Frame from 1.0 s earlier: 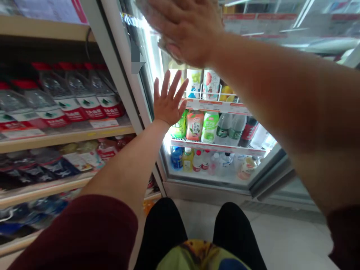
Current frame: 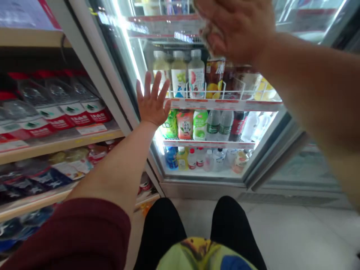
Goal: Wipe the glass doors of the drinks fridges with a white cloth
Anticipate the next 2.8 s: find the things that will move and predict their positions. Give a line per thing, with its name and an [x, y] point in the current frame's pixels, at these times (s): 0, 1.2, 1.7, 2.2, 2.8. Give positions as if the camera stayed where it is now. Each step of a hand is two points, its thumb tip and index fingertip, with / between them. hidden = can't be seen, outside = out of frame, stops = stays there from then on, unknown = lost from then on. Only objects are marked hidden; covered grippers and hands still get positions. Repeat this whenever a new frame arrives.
white and brown cleaning cloth: [228, 22] hidden hidden hidden [197, 5]

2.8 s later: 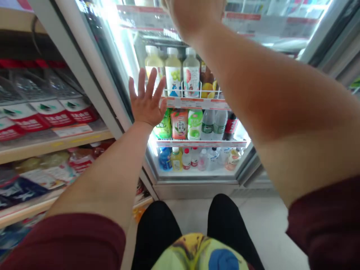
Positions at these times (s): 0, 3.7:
white and brown cleaning cloth: [194, 4] [152, 50]
left hand: [167, 101]/[166, 79] [157, 124]/[149, 106]
right hand: outside [170, 19]/[161, 55]

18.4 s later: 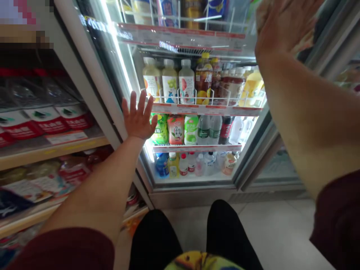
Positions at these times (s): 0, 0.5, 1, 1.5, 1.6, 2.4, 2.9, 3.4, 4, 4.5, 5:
white and brown cleaning cloth: [288, 21] [257, 27] [227, 33] [203, 44] [201, 31] [167, 45] [169, 58] [180, 85] [232, 55] [256, 76] [253, 109]
right hand: outside [243, 11]/outside [203, 25]/outside [180, 54]/[176, 13] [174, 47]/outside [148, 60]/[130, 40] [152, 67]/[132, 46] [169, 94]/[151, 76] [206, 77]/[201, 47] [239, 82]/[235, 60] [237, 115]/[234, 99]

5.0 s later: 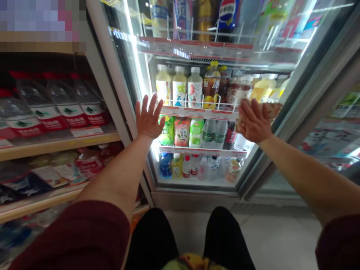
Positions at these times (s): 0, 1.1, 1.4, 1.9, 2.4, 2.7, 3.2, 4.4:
white and brown cleaning cloth: [258, 116] [209, 105] [191, 100] [181, 108] [180, 105] [172, 106] [155, 77] [163, 111]
left hand: [165, 118]/[162, 101] [164, 118]/[162, 101] [164, 118]/[162, 101] [164, 118]/[162, 101] [189, 113]/[188, 95] [182, 116]/[188, 103] [178, 101]/[181, 82] [170, 121]/[175, 109]
right hand: [241, 121]/[239, 105] [191, 115]/[187, 95] [178, 112]/[166, 94] [167, 115]/[160, 97] [191, 97]/[183, 79] [219, 110]/[212, 95] [220, 110]/[212, 95] [220, 110]/[215, 95]

